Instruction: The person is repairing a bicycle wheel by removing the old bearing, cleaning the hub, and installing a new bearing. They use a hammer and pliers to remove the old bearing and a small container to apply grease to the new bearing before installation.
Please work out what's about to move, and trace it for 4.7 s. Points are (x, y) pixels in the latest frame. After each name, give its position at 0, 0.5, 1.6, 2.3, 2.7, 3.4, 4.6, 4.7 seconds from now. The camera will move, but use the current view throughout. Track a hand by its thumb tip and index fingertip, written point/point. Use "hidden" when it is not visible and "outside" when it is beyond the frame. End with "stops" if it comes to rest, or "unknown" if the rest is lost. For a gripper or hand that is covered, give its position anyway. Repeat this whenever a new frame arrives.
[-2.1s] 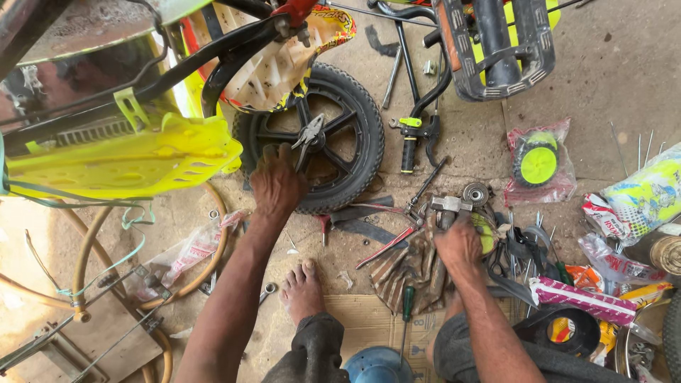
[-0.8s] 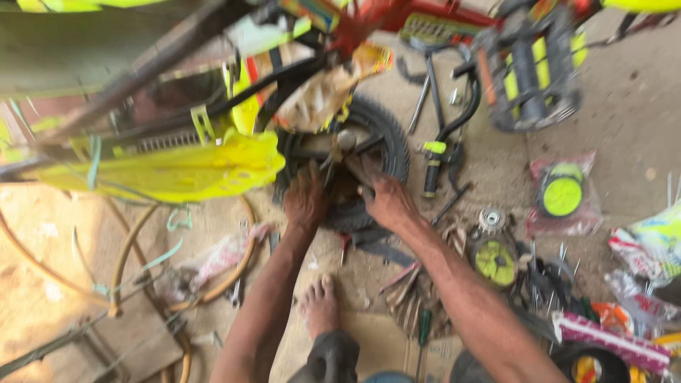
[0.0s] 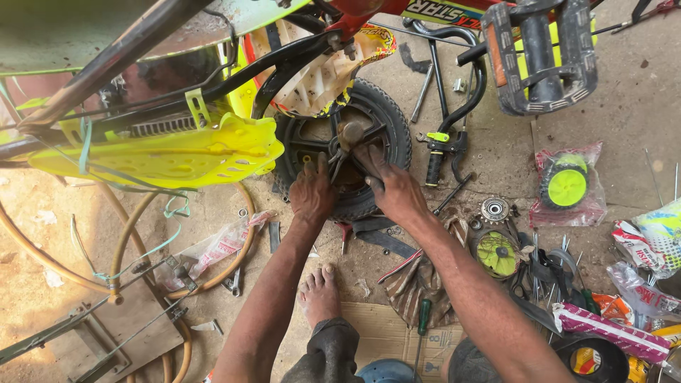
small black five-spoke wheel: (339, 148) (339, 148) (339, 148) (339, 148) (339, 148) (338, 153) (351, 169) (350, 167)
hammer: (362, 156) (363, 153) (381, 169) (376, 168) (359, 169) (401, 200) (427, 249) (429, 249)
metal pliers: (337, 161) (336, 159) (334, 164) (330, 172) (276, 230) (269, 234) stops
left hand: (337, 188)/(318, 153) (340, 187)/(320, 154) (319, 198)/(311, 168) (317, 209)/(307, 178) (285, 253)/(267, 240) (332, 189)/(322, 167) (354, 188)/(355, 172) (353, 187)/(355, 172)
right hand: (365, 178)/(373, 137) (366, 184)/(374, 148) (377, 196)/(389, 164) (372, 192)/(381, 159) (368, 194)/(372, 161) (397, 213)/(408, 190) (413, 247)/(423, 243) (424, 246)/(423, 256)

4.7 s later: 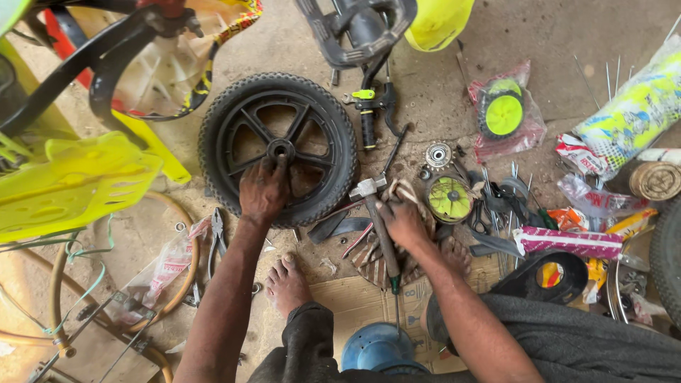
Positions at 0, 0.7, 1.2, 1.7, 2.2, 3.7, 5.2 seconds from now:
hammer: (378, 221) (378, 221) (378, 221) (375, 215) (363, 199) (296, 155) (306, 163)
small metal sleeve: hidden hidden (313, 195) (277, 155) (279, 149) (273, 146) (268, 138)
left hand: (286, 170)/(284, 154) (302, 183)/(297, 163) (312, 198)/(314, 185) (286, 162)/(271, 148) (284, 160)/(271, 143) (278, 155)/(265, 138) (273, 156)/(264, 137)
right hand: (381, 210)/(384, 219) (425, 180)/(428, 172) (322, 209)/(321, 197) (374, 241)/(388, 220) (353, 224)/(369, 195) (301, 182)/(299, 145) (304, 192)/(312, 158)

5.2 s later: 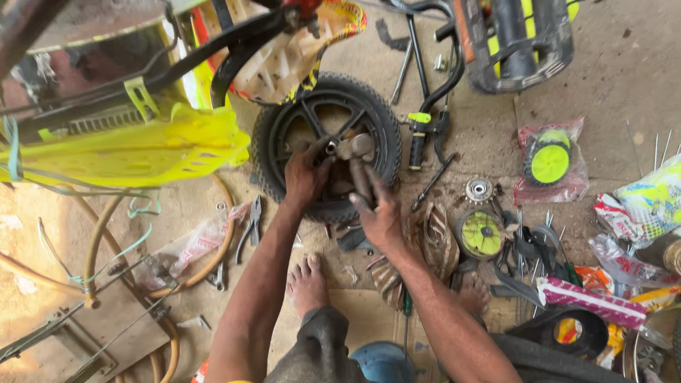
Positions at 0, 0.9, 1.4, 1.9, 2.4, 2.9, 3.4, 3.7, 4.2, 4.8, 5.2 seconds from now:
small black five-spoke wheel: (327, 147) (325, 158) (593, 283) outside outside outside outside (659, 371) (626, 353) (623, 336) outside
hammer: (362, 177) (436, 212) hidden hidden hidden hidden hidden hidden hidden hidden hidden
small metal sleeve: (331, 147) (520, 199) outside hidden hidden hidden hidden hidden hidden hidden hidden
left hand: (332, 164)/(328, 145) (330, 193)/(311, 174) (497, 277)/(484, 245) outside (533, 338)/(564, 301) (560, 349)/(632, 341) (537, 341)/(543, 309) (544, 337)/(535, 302) (533, 330)/(512, 299) (515, 306)/(517, 276) (513, 286)/(543, 260)
right hand: (354, 204)/(367, 173) (396, 209)/(393, 208) outside/(663, 223) outside outside outside outside outside outside/(677, 276) outside outside

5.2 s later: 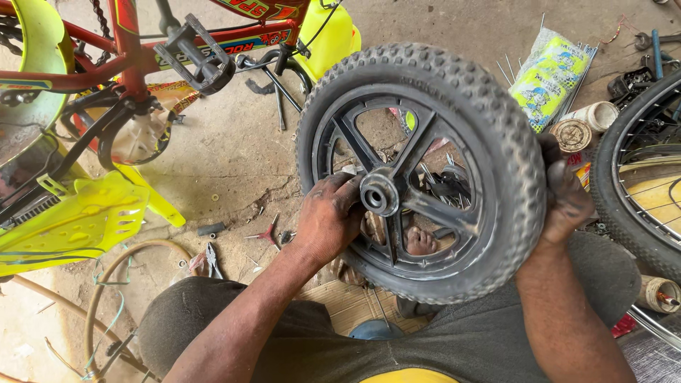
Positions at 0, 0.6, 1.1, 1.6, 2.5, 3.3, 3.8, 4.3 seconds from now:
small black five-spoke wheel: (417, 176) (407, 188) (398, 173) (400, 178) (363, 159) (293, 211) (308, 210) (311, 204)
toothed metal sprocket with bearing: (380, 156) (380, 156) (380, 156) (380, 156) (380, 156) (380, 156) (396, 128) (413, 99)
left hand: (361, 207)/(364, 177) (363, 214)/(363, 185) (371, 212)/(371, 207) (371, 220)/(368, 211) (305, 196)/(293, 162) (262, 211)/(302, 188) (268, 203)/(309, 179) (273, 200)/(308, 175)
right hand: (565, 163)/(534, 148) (534, 126)/(510, 125) (465, 150)/(452, 143) (417, 177)/(406, 169) (364, 190)/(389, 150) (406, 180)/(403, 168) (385, 156)/(380, 144) (417, 113)/(409, 87)

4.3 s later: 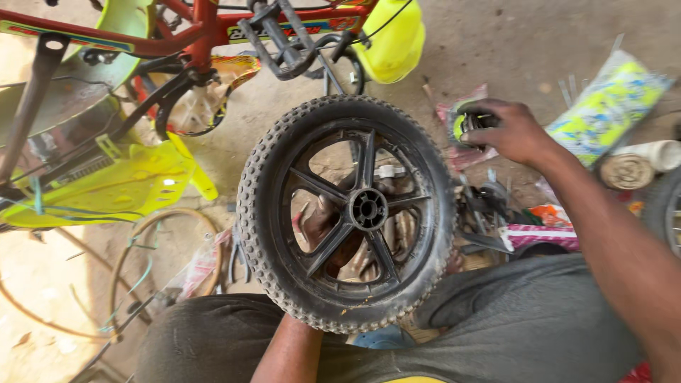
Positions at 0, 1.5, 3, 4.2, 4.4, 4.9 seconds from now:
small black five-spoke wheel: (351, 213) (367, 234) (371, 220) (367, 222) (358, 227) (365, 225)
toothed metal sprocket with bearing: (470, 126) (403, 222) (384, 205) (451, 218) (405, 217) (413, 208)
left hand: (315, 201)/(353, 182) (351, 205)/(384, 215) (371, 205)/(372, 194) (338, 202)/(368, 206) (337, 201)/(369, 209) (339, 201)/(375, 210)
right hand: (472, 140)/(468, 113) (408, 249)/(390, 199) (386, 184)/(375, 180) (463, 192)/(467, 181) (399, 213)/(395, 192) (419, 229)/(405, 176)

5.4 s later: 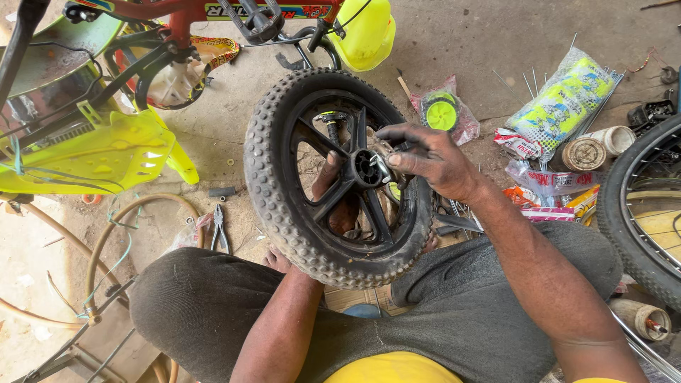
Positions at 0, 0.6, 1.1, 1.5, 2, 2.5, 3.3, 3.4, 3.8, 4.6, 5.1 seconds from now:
small black five-spoke wheel: (343, 178) (341, 180) (339, 179) (333, 185) (343, 191) (353, 186) (349, 176) (351, 179) (349, 196) (355, 214) (342, 196)
toothed metal sprocket with bearing: (385, 163) (378, 162) (375, 164) (370, 175) (372, 179) (387, 172) (376, 161) (379, 164) (370, 161) (351, 157) (363, 176)
left hand: (323, 155)/(356, 162) (319, 155)/(351, 160) (320, 156)/(351, 160) (325, 161)/(354, 166) (332, 166)/(356, 169) (334, 162)/(357, 166) (332, 157)/(356, 159) (332, 156)/(356, 158) (331, 170)/(354, 171) (349, 178)/(372, 176) (327, 176)/(348, 171)
right hand: (392, 161)/(380, 138) (392, 185)/(377, 144) (383, 191)/(371, 148) (370, 212)/(354, 162) (370, 212)/(355, 157) (430, 145)/(418, 109) (496, 115)/(466, 60) (590, 80)/(568, 10) (329, 157)/(328, 117) (348, 148)/(357, 97) (399, 128)/(414, 117)

